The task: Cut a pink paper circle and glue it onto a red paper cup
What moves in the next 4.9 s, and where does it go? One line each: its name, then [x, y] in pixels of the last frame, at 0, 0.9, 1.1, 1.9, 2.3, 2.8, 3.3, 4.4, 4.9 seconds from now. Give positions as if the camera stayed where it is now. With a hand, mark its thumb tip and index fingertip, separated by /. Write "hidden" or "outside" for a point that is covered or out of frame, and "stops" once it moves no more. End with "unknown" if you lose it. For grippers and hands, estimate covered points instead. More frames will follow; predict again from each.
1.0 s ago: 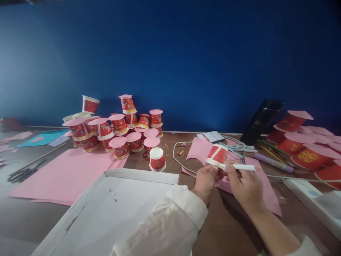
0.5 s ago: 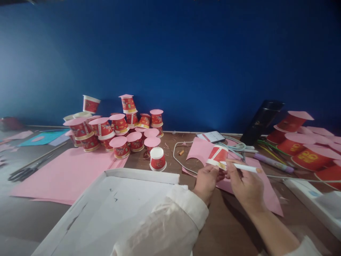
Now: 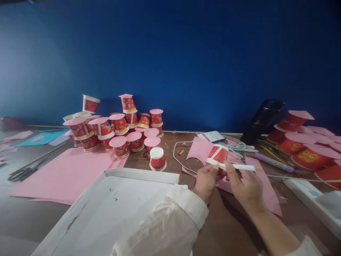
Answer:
red paper cup with white strips: [217, 156] [218, 156] [218, 156] [217, 155] [217, 155] [217, 155] [218, 157] [216, 154] [227, 155]
white marker with orange end: [240, 166] [242, 166] [242, 166] [244, 166] [245, 165] [244, 165] [241, 166] [247, 165] [247, 167]
left hand: [221, 163]/[223, 170] [222, 163]/[222, 169] [223, 164]/[223, 170] [221, 163]/[220, 166] [221, 162]/[220, 167] [221, 163]/[221, 168] [221, 163]/[223, 168] [220, 160]/[221, 166] [228, 166]/[229, 168]
right hand: [228, 165]/[226, 163] [228, 164]/[227, 164] [230, 163]/[228, 162] [231, 164]/[230, 164] [231, 164]/[232, 165] [229, 164]/[229, 164] [229, 165]/[227, 163] [237, 157]/[240, 154] [232, 157]/[230, 156]

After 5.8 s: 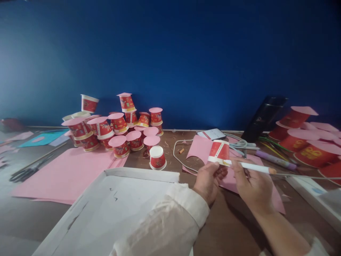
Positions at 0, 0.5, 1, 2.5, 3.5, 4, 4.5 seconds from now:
left hand: [221, 162]/[222, 162] [221, 163]/[222, 163] [222, 163]/[222, 163] [225, 163]/[224, 165] [226, 164]/[226, 169] stops

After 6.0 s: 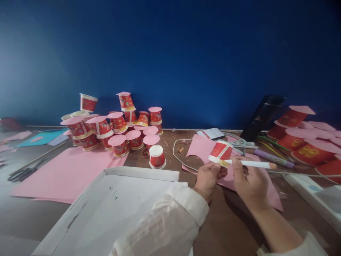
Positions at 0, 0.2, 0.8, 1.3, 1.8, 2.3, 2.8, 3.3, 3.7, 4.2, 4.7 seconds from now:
white marker with orange end: [250, 164] [248, 163] [244, 163] [252, 165] [243, 163] [244, 163] [244, 163] [243, 163] [245, 163] [249, 165] [243, 165]
right hand: [235, 160]/[232, 159] [232, 161]/[230, 159] [229, 161]/[227, 160] [236, 160]/[231, 158] [229, 161]/[227, 162] [230, 161]/[229, 162] [231, 161]/[228, 161] [230, 161]/[227, 162] [232, 161]/[229, 161] [234, 161]/[231, 160] [229, 162]/[226, 162]

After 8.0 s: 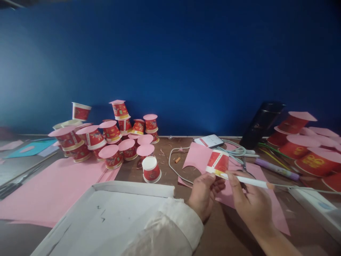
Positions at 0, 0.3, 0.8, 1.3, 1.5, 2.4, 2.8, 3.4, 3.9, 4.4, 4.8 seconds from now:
white marker with orange end: [247, 181] [253, 181] [247, 180] [249, 181] [265, 183] [246, 181] [249, 180] [255, 180] [252, 181] [252, 180] [263, 184]
left hand: [218, 172]/[219, 174] [215, 172]/[218, 174] [218, 173]/[220, 174] [217, 173]/[219, 175] [214, 173]/[218, 174] [222, 176]/[223, 178] [216, 174]/[220, 175] [212, 172]/[216, 173] [216, 174]/[219, 175] [214, 174]/[217, 174] [209, 173]/[214, 173]
right hand: [232, 176]/[228, 174] [236, 176]/[232, 173] [230, 176]/[226, 173] [232, 177]/[229, 174] [244, 174]/[240, 170] [230, 176]/[226, 173] [232, 175]/[230, 173] [236, 175]/[233, 172] [233, 176]/[233, 172] [234, 176]/[232, 172] [241, 176]/[237, 171]

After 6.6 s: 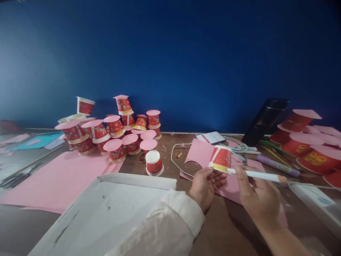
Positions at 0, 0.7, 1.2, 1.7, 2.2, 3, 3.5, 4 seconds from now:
white marker with orange end: [256, 175] [254, 175] [255, 176] [252, 174] [251, 175] [252, 174] [250, 174] [271, 180]
left hand: [212, 168]/[218, 168] [212, 168]/[218, 168] [213, 168]/[218, 168] [216, 168]/[220, 169] stops
right hand: [238, 169]/[235, 168] [236, 169]/[233, 167] [237, 170]/[234, 168] [234, 170]/[232, 167] [233, 170]/[231, 168] [233, 170]/[231, 168] [232, 171]/[230, 169] [249, 169]/[244, 165]

